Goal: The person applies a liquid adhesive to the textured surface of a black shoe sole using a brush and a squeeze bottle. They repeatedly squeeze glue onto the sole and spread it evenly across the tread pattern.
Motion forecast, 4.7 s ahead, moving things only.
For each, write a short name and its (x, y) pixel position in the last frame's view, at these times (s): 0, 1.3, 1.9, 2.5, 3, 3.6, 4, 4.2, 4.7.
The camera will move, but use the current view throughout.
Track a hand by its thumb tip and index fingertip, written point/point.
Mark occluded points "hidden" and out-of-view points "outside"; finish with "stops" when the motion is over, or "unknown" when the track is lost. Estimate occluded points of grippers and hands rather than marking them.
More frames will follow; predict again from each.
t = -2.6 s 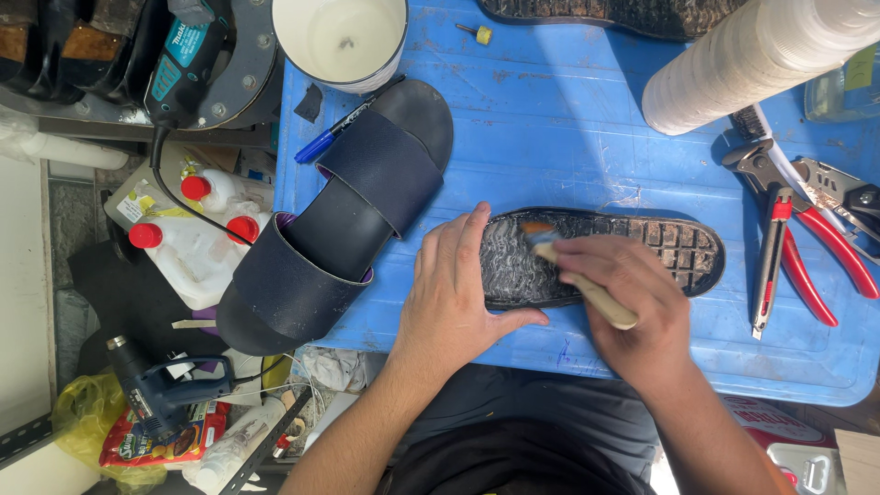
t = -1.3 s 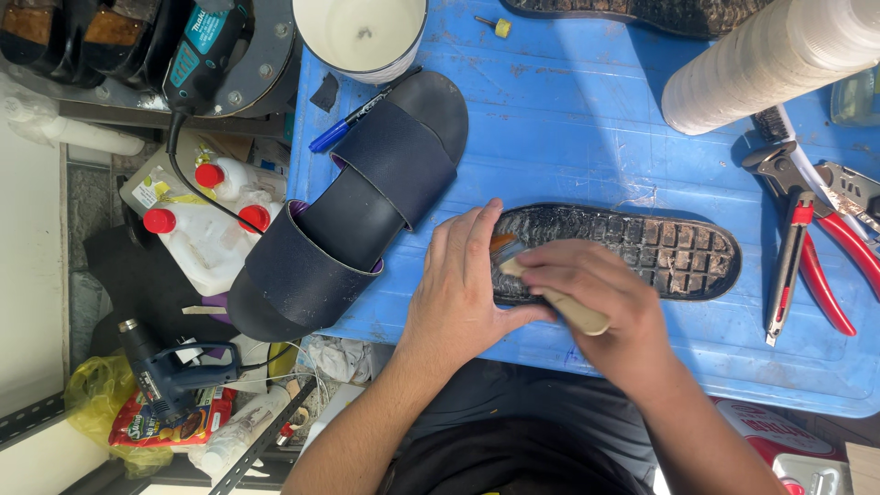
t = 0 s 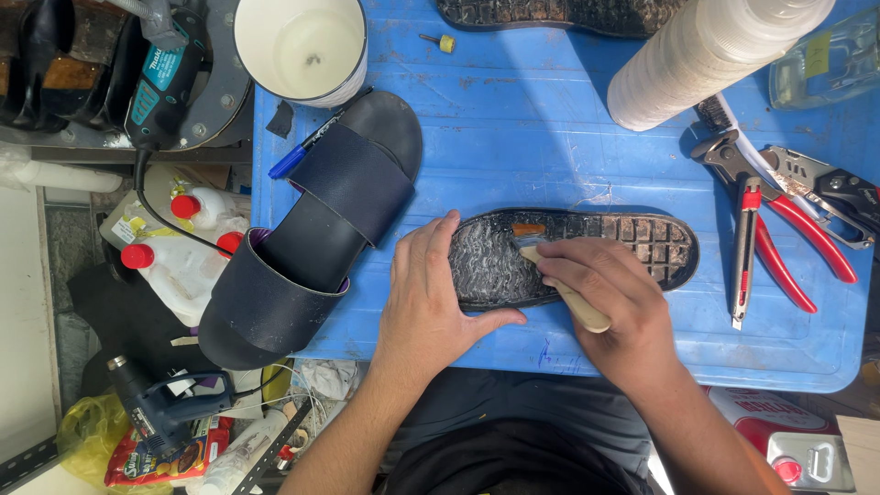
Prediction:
black textured shoe sole: (571, 237) (575, 259) (579, 237) (565, 206) (522, 155) (517, 136) (503, 132) (499, 132) (483, 126)
wooden-handled brush: (561, 279) (671, 302) (756, 316) (729, 325) (679, 327) (748, 259) (650, 136) (657, 138) (781, 226)
white glue squeeze bottle: (708, 58) (708, 58) (708, 58) (708, 58) (708, 58) (708, 58) (708, 58) (715, 37) (731, 155)
left hand: (524, 326)/(448, 215) (522, 329)/(457, 216) (501, 299)/(478, 170) (534, 241)/(446, 99) (488, 116)/(456, 55) (528, 155)/(513, 117) (516, 149)/(506, 107) (510, 150)/(500, 110) (498, 149)/(473, 91)
right hand: (551, 281)/(546, 256) (661, 305)/(664, 287) (763, 290)/(730, 290) (736, 293)/(704, 311) (688, 294)/(659, 315) (755, 247)/(734, 251) (760, 75)/(625, 57) (780, 42)/(699, 17) (716, 184)/(791, 141)

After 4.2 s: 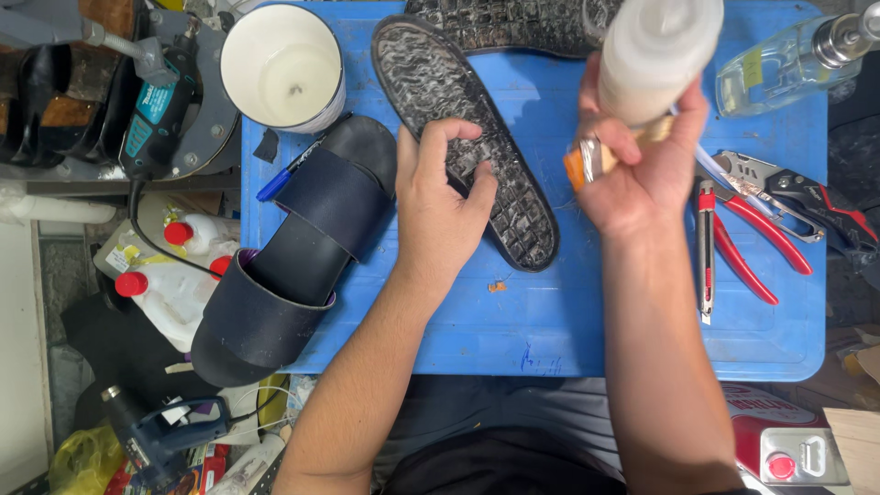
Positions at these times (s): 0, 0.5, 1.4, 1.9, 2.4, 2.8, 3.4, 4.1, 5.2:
black textured shoe sole: (470, 148) (457, 145) (454, 144) (454, 145) (453, 144) (451, 144) (450, 144) (454, 142) (455, 208)
wooden-handled brush: (616, 148) (730, 221) (719, 225) (738, 243) (751, 262) (747, 277) (743, 298) (731, 259) (625, 171)
white glue squeeze bottle: (657, 58) (675, 158) (664, 159) (682, 175) (690, 195) (687, 210) (675, 230) (718, 197) (680, 84)
left hand: (482, 164)/(469, 129) (472, 164)/(444, 113) (474, 166)/(450, 113) (474, 165)/(451, 113) (473, 164)/(450, 114) (473, 163)/(449, 116) (473, 163)/(450, 119) (480, 160)/(449, 118) (539, 258)/(533, 248)
right hand: (711, 60)/(642, 41) (669, 186)/(733, 145) (650, 191)/(723, 155) (666, 212)/(738, 176) (672, 226)/(740, 186) (669, 242)/(741, 193) (667, 265)/(728, 212) (766, 216)/(724, 202) (697, 102)/(634, 86)

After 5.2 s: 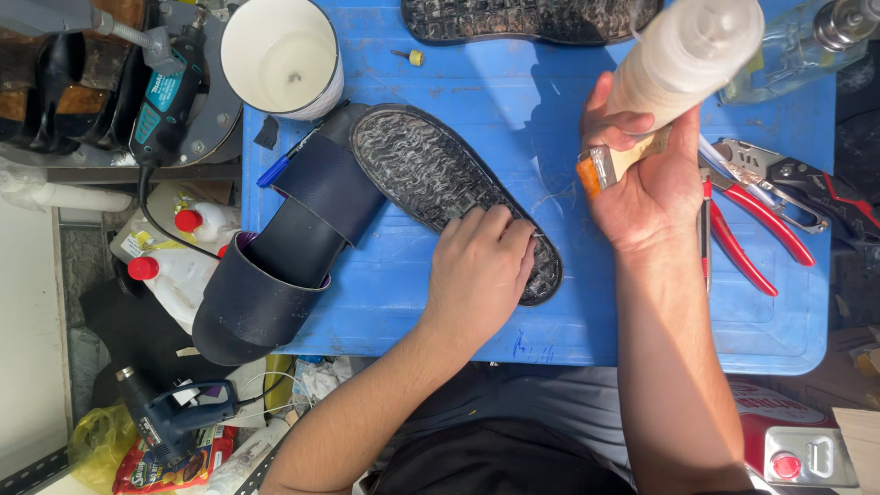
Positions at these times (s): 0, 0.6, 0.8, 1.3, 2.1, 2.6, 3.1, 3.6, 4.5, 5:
black textured shoe sole: (451, 195) (456, 203) (456, 203) (456, 203) (456, 203) (442, 168) (493, 111) (493, 116) (483, 117) (486, 119)
wooden-handled brush: (626, 158) (728, 246) (697, 250) (549, 254) (622, 255) (671, 224) (667, 226) (634, 234) (634, 234) (624, 229)
left hand: (534, 245)/(529, 236) (480, 275)/(468, 269) (383, 298)/(372, 295) outside (469, 267)/(444, 250) (462, 213)/(433, 219) (497, 163)/(486, 158) (518, 172)/(489, 166) (513, 173)/(488, 168) (515, 174)/(490, 175)
right hand: (702, 85)/(636, 69) (708, 231)/(679, 210) (627, 256)/(643, 215) (517, 261)/(511, 223) (567, 232)/(578, 223) (614, 211)/(595, 201) (622, 225)/(649, 215) (598, 237)/(634, 207) (594, 228)/(633, 208) (595, 230)/(630, 213)

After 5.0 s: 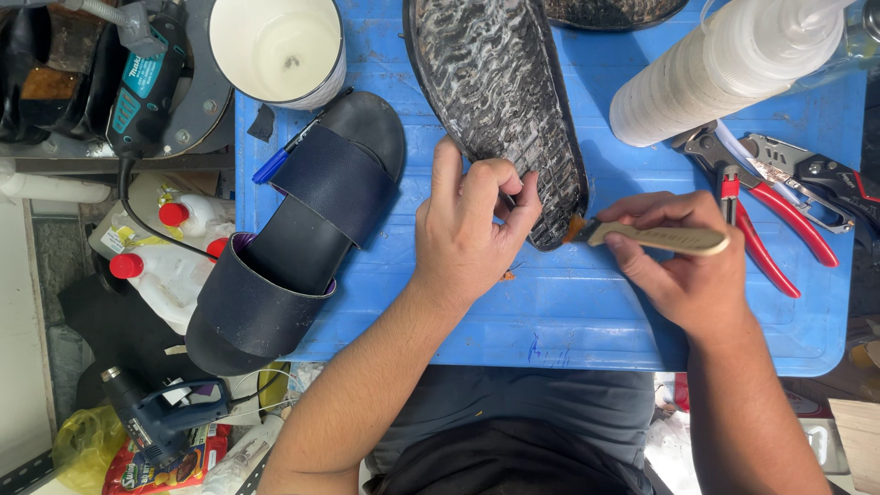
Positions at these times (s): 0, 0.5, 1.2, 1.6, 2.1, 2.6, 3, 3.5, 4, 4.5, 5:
black textured shoe sole: (503, 117) (514, 121) (511, 120) (511, 120) (504, 114) (497, 117) (498, 115) (495, 113) (495, 176) (512, 188) (512, 188)
wooden-handled brush: (646, 237) (653, 236) (659, 238) (662, 235) (634, 248) (644, 243) (638, 242) (621, 246) (727, 230) (753, 240) (724, 239)
left hand: (534, 177)/(508, 180) (536, 182)/(512, 185) (539, 183)/(511, 186) (539, 184)/(508, 186) (535, 177)/(502, 182) (532, 174)/(497, 185) (535, 174)/(496, 190) (534, 176)/(494, 192) (544, 240)/(494, 218) (494, 287)/(478, 272) (451, 348)/(443, 281)
right hand: (615, 236)/(655, 220) (617, 237)/(658, 226) (628, 231)/(661, 225) (630, 232)/(669, 223) (613, 249)/(641, 231) (614, 243)/(647, 235) (615, 244)/(637, 234) (608, 243)/(620, 234) (769, 223)/(729, 227) (788, 244)/(756, 242) (703, 235)/(729, 234)

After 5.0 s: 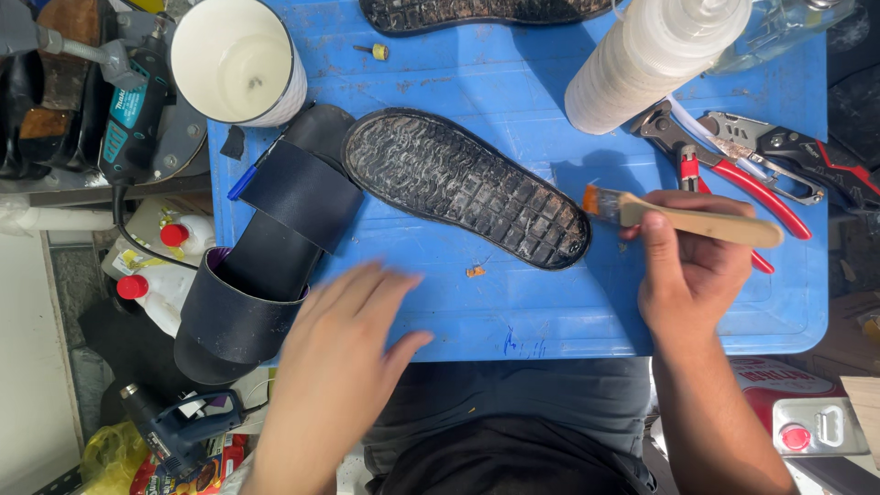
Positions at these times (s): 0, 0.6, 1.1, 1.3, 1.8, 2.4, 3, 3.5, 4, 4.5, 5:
black textured shoe sole: (466, 187) (475, 189) (496, 188) (528, 194) (432, 217) (409, 226) (432, 212) (450, 201) (456, 201) stops
wooden-handled brush: (677, 217) (631, 223) (768, 212) (821, 208) (636, 201) (589, 133) (731, 108) (734, 115) (712, 125) (710, 127) (703, 146)
white glue squeeze bottle: (653, 60) (653, 60) (653, 60) (653, 60) (653, 60) (650, 32) (730, 36) (720, 43) (702, 53) (697, 56) (685, 69)
left hand: (421, 345)/(407, 281) (477, 261)/(503, 148) (504, 253)/(529, 140) (534, 249)/(557, 133) (478, 249)/(391, 172) (411, 338)/(310, 314) (421, 306)/(327, 289) (428, 298)/(369, 301) (429, 295)/(380, 300) stops
right hand: (656, 215)/(681, 212) (613, 219)/(639, 211) (750, 209)/(774, 206) (862, 232)/(828, 215) (651, 202)/(659, 188) (702, 56)/(548, 58) (793, 47)/(757, 30) (675, 113)/(817, 38) (656, 123)/(794, 42) (654, 131)/(793, 44) (645, 151)/(783, 66)

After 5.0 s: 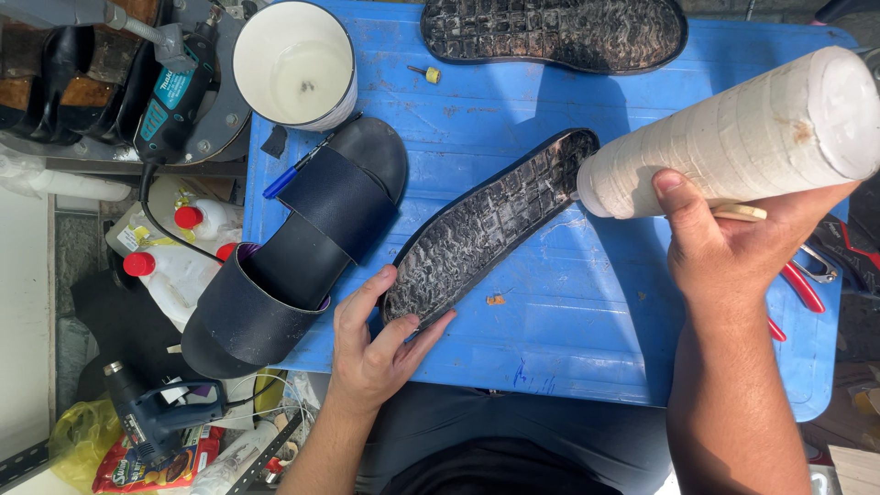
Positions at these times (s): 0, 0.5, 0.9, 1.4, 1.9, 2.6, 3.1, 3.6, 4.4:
wooden-handled brush: (734, 212) (703, 234) (678, 263) (697, 263) (712, 219) (634, 137) (712, 162) (635, 196) (598, 214)
white glue squeeze bottle: (729, 138) (702, 159) (674, 189) (668, 196) (741, 149) (698, 53) (683, 65) stops
left hand: (449, 315)/(409, 315) (448, 315)/(408, 317) (449, 316)/(409, 315) (449, 319)/(407, 306) (461, 336)/(394, 280) (478, 237)/(467, 153) (477, 239)/(474, 177) (476, 238)/(478, 173) (475, 236)/(480, 172)
right hand: (677, 207)/(822, 150) (641, 216)/(791, 169) (608, 233)/(776, 197) (633, 225)/(749, 174) (846, 174)/(741, 146) (724, 67)/(612, 65) (719, 161)/(717, 150) (619, 203)/(640, 183) (584, 216)/(583, 216)

